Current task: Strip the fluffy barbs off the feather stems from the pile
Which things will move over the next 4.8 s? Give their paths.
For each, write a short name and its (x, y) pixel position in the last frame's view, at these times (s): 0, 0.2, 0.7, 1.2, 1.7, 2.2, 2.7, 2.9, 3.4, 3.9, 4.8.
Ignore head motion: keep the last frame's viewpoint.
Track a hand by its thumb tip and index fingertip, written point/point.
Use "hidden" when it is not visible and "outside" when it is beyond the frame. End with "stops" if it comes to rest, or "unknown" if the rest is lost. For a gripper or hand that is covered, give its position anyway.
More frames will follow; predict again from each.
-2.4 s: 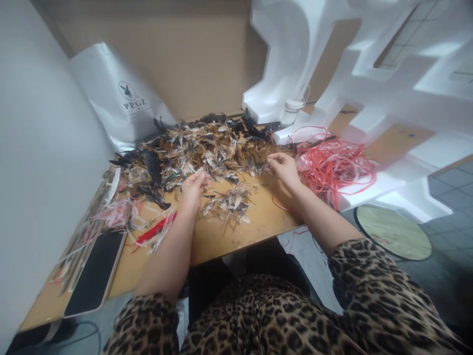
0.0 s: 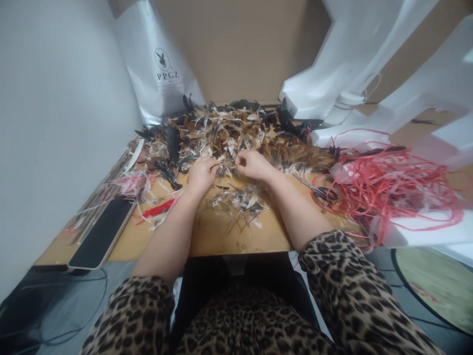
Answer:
left hand: (219, 168)/(222, 165) (219, 167)/(219, 164) (225, 165)/(225, 166) (227, 170)/(229, 170) (226, 174)/(228, 175) (226, 169)/(228, 168) (218, 161)/(217, 160) (217, 160)/(216, 160) (219, 163)/(218, 162) (219, 160)/(218, 159) (226, 169)/(225, 169)
right hand: (240, 166)/(238, 166) (238, 164)/(237, 163) (224, 158)/(226, 160) (225, 158)/(228, 161) (227, 164)/(225, 164) (226, 159)/(229, 162) (231, 163)/(232, 164) (232, 170)/(228, 168) (236, 151)/(239, 151) (232, 165)/(231, 168) (231, 160)/(230, 159)

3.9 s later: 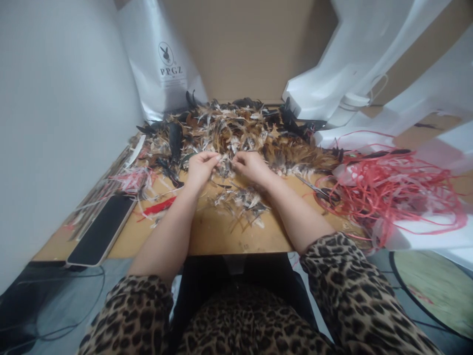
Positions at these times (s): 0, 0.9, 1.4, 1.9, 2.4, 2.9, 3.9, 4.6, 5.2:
tan and white feather bunch: hidden hidden hidden hidden (233, 158) (236, 160) (233, 169) (226, 162) (233, 166)
left hand: (223, 158)/(222, 158) (229, 168)/(228, 168) (230, 167)/(229, 167) (220, 160)/(220, 159) (224, 163)/(224, 161) (227, 164)/(228, 162) (231, 165)/(229, 165) (220, 156)/(218, 157) (229, 163)/(228, 163)
right hand: (235, 164)/(234, 166) (234, 158)/(233, 158) (226, 161)/(229, 163) (240, 177)/(235, 172) (236, 155)/(239, 157) (237, 151)/(240, 153) (230, 154)/(231, 156) (231, 161)/(232, 158) (236, 164)/(235, 159)

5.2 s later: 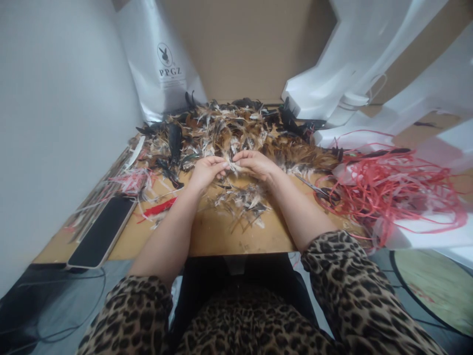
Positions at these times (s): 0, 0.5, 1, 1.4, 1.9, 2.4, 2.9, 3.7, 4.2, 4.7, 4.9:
tan and white feather bunch: (233, 167) (237, 171) (220, 149) (227, 150) (225, 152) (224, 151) (225, 151) (230, 149) (232, 152) stops
right hand: (236, 164)/(235, 160) (234, 167)/(235, 163) (229, 165)/(231, 162) (226, 159)/(230, 161) (228, 161)/(231, 165) (228, 160)/(229, 161) (228, 160)/(232, 162) (229, 158)/(232, 158) (230, 159)/(234, 162) stops

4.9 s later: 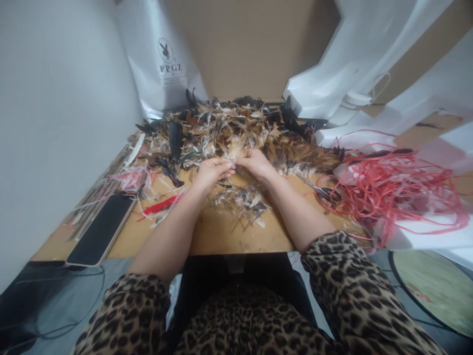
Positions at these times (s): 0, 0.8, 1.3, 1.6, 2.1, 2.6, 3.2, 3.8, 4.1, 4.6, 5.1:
tan and white feather bunch: (234, 152) (235, 151) (233, 154) (228, 153) (229, 153) (230, 157) (229, 157) (231, 157) (218, 148) stops
left hand: (233, 165)/(232, 164) (233, 166)/(231, 165) (231, 167)/(230, 164) (228, 163)/(228, 161) (230, 165)/(229, 162) (236, 169)/(232, 170) (235, 172)/(234, 173) (234, 169)/(234, 171) (224, 160)/(226, 158) stops
right hand: (232, 160)/(238, 164) (231, 161)/(235, 162) (231, 164)/(234, 161) (231, 162)/(234, 160) (230, 160)/(234, 161) (230, 164)/(234, 165) (227, 164)/(230, 165) (228, 161)/(231, 161) (230, 158)/(231, 155) (229, 164)/(232, 163) (231, 157)/(232, 159)

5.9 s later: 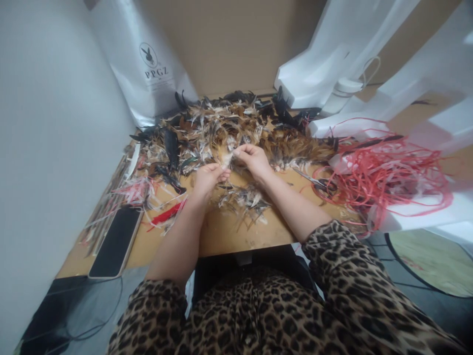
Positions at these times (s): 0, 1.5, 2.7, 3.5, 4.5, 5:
tan and white feather bunch: (223, 158) (205, 150) (217, 155) (221, 156) (223, 156) (205, 150)
left hand: (228, 166)/(227, 169) (215, 159)/(213, 161) (222, 165)/(223, 163) (226, 166)/(226, 167) (229, 168)/(228, 168) (214, 160)/(214, 161)
right hand: (234, 152)/(236, 154) (226, 171)/(232, 177) (226, 162)/(226, 160) (227, 162)/(231, 162) (226, 164)/(231, 164) (228, 181)/(233, 181)

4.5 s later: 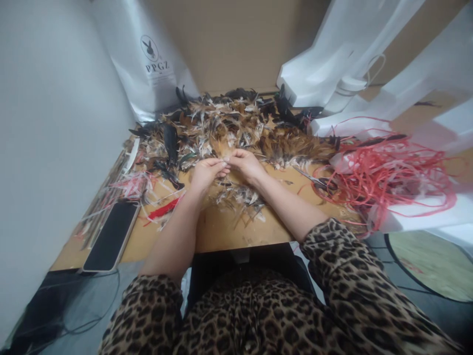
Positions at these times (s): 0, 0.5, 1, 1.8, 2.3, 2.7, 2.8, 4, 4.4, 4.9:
tan and white feather bunch: (222, 151) (204, 145) (212, 150) (216, 151) (221, 153) (213, 149) (209, 147) (218, 152) (218, 151) (212, 148)
left hand: (228, 164)/(227, 164) (213, 155)/(213, 157) (218, 160)/(218, 160) (223, 162)/(222, 162) (227, 165)/(227, 165) (221, 161)/(220, 162) (218, 158)/(217, 160) (226, 163)/(226, 163) (226, 162)/(226, 163) (222, 160)/(221, 161)
right hand: (225, 159)/(230, 160) (227, 178)/(232, 178) (228, 159)/(232, 160) (230, 152)/(236, 155) (226, 157)/(231, 160) (231, 151)/(235, 155) (233, 155)/(238, 158) (227, 156)/(230, 156) stops

